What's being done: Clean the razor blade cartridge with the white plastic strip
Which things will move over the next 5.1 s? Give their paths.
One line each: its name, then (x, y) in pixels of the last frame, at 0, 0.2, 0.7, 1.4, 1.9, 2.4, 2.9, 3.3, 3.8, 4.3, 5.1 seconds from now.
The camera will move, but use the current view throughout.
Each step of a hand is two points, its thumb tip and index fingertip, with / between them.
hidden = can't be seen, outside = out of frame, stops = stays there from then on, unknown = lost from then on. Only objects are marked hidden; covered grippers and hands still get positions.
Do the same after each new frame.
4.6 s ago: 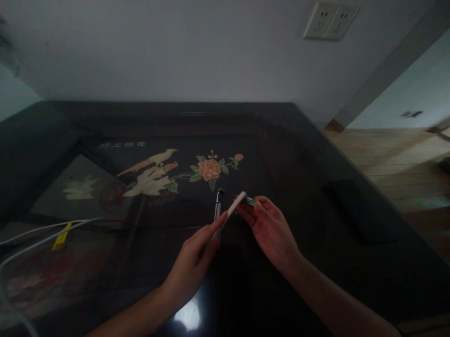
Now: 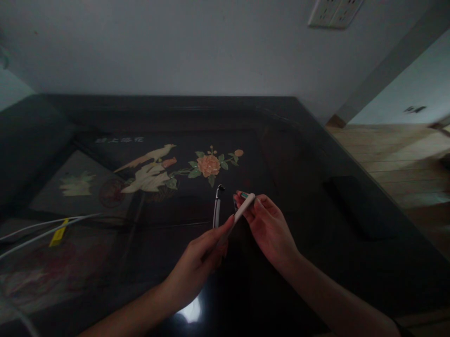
white plastic strip (toothbrush-like): (236, 217) (233, 215) (230, 211) (228, 210) (237, 217) (229, 210) (238, 218) (229, 210) (232, 213) (229, 210) (232, 213)
left hand: (224, 246)/(233, 216) (222, 241)/(231, 215) (219, 237)/(227, 212) (218, 234)/(222, 212) (226, 245)/(234, 217) (225, 238)/(226, 212) (226, 245)/(233, 218) (221, 234)/(224, 210) (223, 238)/(228, 212) stops

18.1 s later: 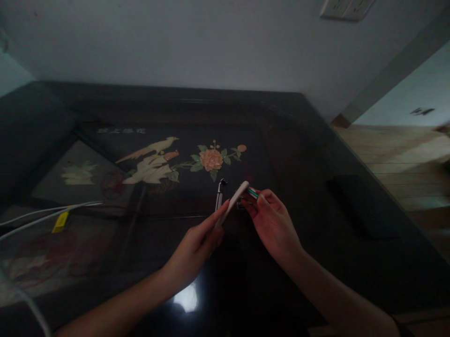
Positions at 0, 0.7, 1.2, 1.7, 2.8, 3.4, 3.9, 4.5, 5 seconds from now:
white plastic strip (toothbrush-like): (231, 204) (231, 204) (237, 211) (230, 203) (229, 204) (236, 210) (230, 204) (238, 211) (229, 204)
left hand: (221, 229)/(225, 204) (221, 229)/(225, 205) (225, 236)/(233, 210) (219, 228)/(224, 203) (219, 229)/(222, 203) (224, 236)/(232, 209) (219, 228)/(223, 203) (226, 236)/(233, 209) (221, 228)/(222, 203)

